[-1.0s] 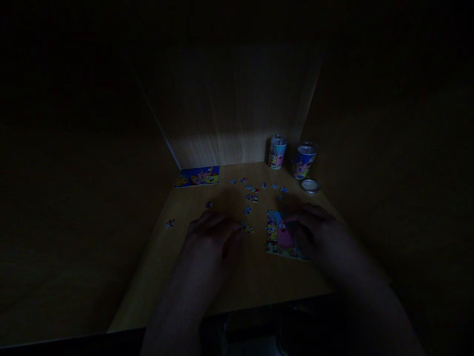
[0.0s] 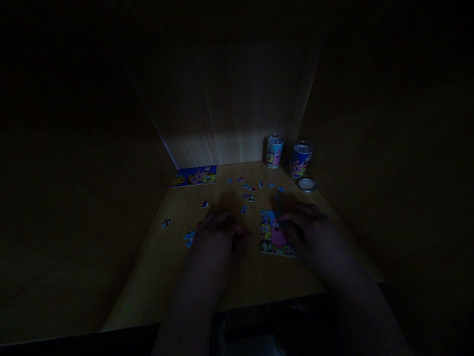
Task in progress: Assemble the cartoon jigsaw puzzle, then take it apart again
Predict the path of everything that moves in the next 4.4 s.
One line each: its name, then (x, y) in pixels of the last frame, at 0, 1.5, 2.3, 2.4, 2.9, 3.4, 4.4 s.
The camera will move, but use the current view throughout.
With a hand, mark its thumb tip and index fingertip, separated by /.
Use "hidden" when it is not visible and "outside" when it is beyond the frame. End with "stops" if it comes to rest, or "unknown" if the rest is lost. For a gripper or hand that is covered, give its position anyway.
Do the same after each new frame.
yellow patterned jigsaw piece: (244, 231) (247, 238) (254, 231) (254, 230) (252, 229) (253, 231) (257, 231)
left hand: (244, 236)/(242, 242) (248, 243)/(242, 239) (243, 233)/(251, 224) (243, 235)/(256, 228) (247, 235)/(250, 240) (245, 236)/(254, 231) (250, 237)/(259, 233)

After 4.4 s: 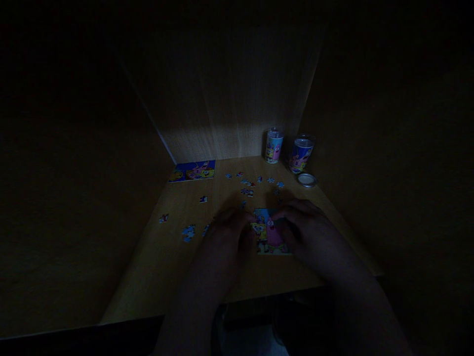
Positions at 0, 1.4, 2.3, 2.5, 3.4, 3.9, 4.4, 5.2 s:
yellow jigsaw piece: hidden (214, 221) (220, 225) (238, 235) (254, 236) stops
blue-green jigsaw piece: hidden (226, 215) (226, 215) (226, 215) (226, 215) (226, 215) (226, 215) (242, 227)
left hand: (248, 231)/(257, 228) (197, 228)/(208, 224) (216, 229)/(221, 227) (228, 240)/(237, 237) (248, 240)/(260, 238) (251, 243)/(262, 245) (207, 220)/(217, 215) (236, 230)/(244, 231)

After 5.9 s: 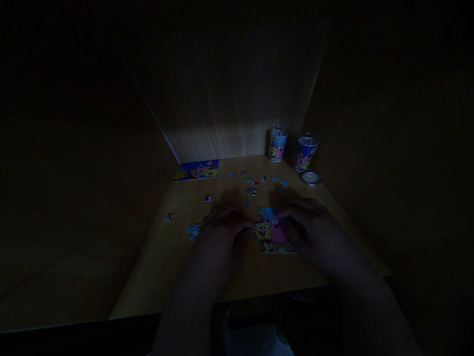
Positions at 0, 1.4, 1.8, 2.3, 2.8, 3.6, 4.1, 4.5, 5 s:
right hand: (287, 222)/(276, 220) (287, 221)/(276, 217) (288, 221)/(276, 216) (287, 220)/(275, 218) (313, 214)/(306, 190) (286, 213)/(278, 205) (284, 215)/(279, 218) stops

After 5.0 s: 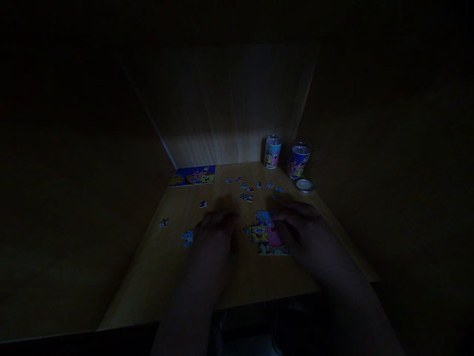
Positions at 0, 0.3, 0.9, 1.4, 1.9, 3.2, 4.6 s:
purple and blue jigsaw piece: (244, 197) (244, 197) (244, 197) (244, 197) (242, 198) (252, 217) (254, 221)
left hand: (223, 240)/(240, 218) (226, 240)/(244, 215) (225, 241)/(245, 217) (229, 224)/(244, 214) (240, 201)/(244, 203) (250, 220)/(251, 219) (229, 188)/(233, 190)

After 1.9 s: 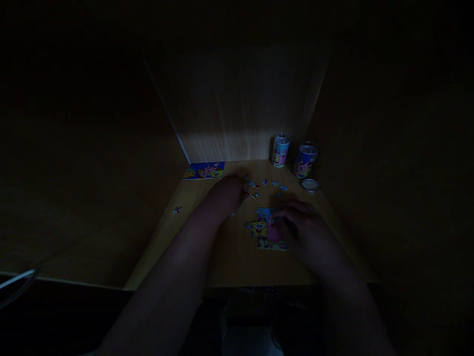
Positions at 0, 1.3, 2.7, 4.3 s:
purple and blue jigsaw piece: (247, 193) (255, 211) stops
left hand: (245, 196)/(249, 198) (253, 213)/(254, 213) (235, 182)/(239, 185) unknown
right hand: (280, 221)/(271, 219) (280, 220)/(273, 217) (283, 216)/(276, 210) (286, 212)/(284, 220)

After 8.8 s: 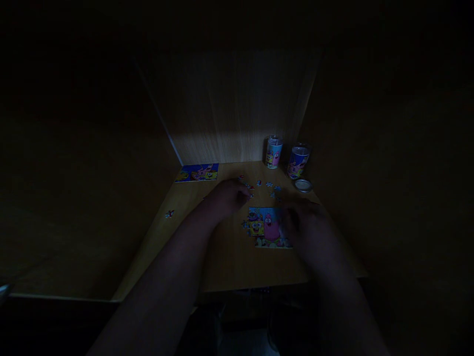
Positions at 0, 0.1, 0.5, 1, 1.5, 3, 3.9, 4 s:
left hand: (248, 197)/(251, 200) (245, 197)/(248, 200) (239, 194)/(239, 198) (237, 190)/(237, 195) (239, 190)/(246, 188) (266, 205)/(278, 199) (265, 203)/(272, 200) (255, 198)/(265, 196)
right hand: (286, 212)/(282, 216) (293, 209)/(290, 212) (298, 209)/(294, 215) (297, 210)/(294, 216) (295, 210)/(292, 215) (292, 211)/(290, 213) stops

